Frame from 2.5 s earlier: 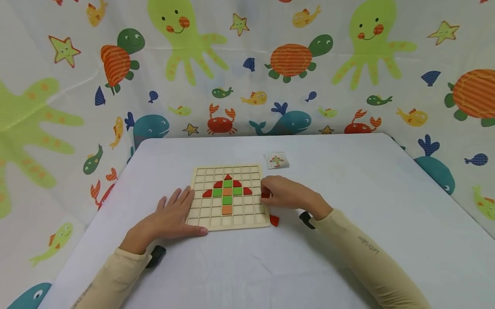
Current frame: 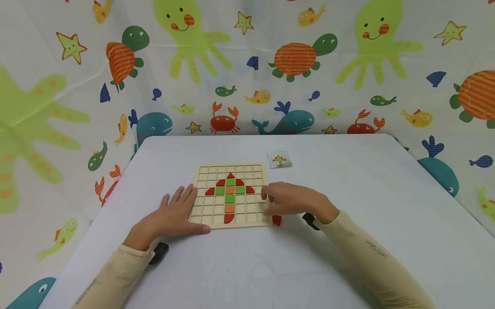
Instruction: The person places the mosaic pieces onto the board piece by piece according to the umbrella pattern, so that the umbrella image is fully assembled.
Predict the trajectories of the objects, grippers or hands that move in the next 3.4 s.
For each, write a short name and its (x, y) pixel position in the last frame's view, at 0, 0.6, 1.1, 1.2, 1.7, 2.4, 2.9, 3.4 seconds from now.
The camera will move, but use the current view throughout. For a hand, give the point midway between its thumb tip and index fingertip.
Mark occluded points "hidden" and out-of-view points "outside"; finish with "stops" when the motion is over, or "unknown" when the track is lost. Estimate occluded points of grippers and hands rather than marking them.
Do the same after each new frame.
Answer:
red quarter-circle mosaic piece: (277, 220) (276, 210) (276, 199) (276, 197) (265, 198) (222, 213) (218, 217) (219, 219)
right hand: (260, 211) (273, 215) (271, 205) (270, 204) (260, 202) (216, 217) (212, 220) unknown

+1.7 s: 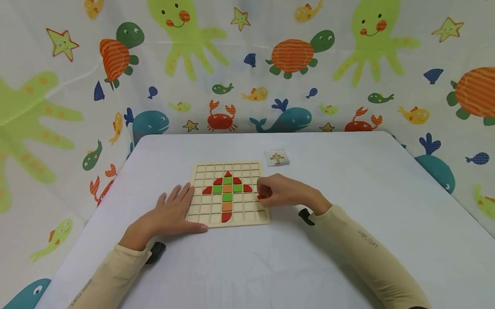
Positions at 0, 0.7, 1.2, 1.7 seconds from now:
red quarter-circle mosaic piece: (262, 197) (219, 212) (215, 215) (216, 218)
right hand: (257, 201) (213, 216) (209, 219) unknown

